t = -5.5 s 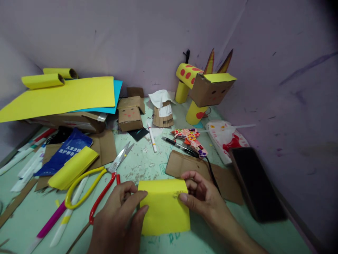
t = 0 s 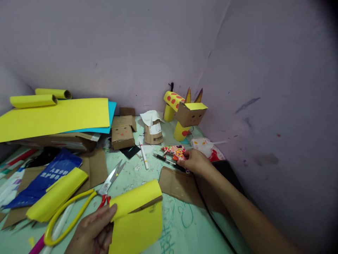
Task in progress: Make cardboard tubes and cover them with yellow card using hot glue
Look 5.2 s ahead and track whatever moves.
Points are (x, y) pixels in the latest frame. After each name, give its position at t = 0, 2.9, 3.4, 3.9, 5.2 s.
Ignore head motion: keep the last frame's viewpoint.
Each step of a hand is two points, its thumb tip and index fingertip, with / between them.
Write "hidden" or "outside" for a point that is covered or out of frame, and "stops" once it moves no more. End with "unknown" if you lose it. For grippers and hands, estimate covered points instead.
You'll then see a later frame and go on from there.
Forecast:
cardboard tube with yellow covering: (136, 199) (129, 187) (130, 188) stops
colorful patterned hot glue gun: (177, 152) hidden (167, 214) (170, 206) (181, 192)
left hand: (116, 202)/(109, 222) (115, 209)/(108, 241) (115, 208)/(110, 239) (116, 208)/(110, 239) (120, 209)/(116, 235)

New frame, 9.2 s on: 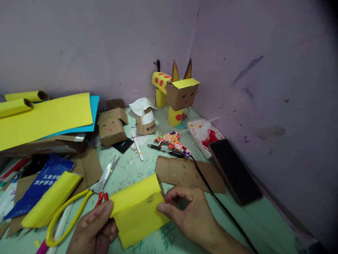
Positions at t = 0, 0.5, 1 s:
right hand: (158, 204)/(161, 207) (162, 206)/(160, 207) (169, 201)/(161, 209)

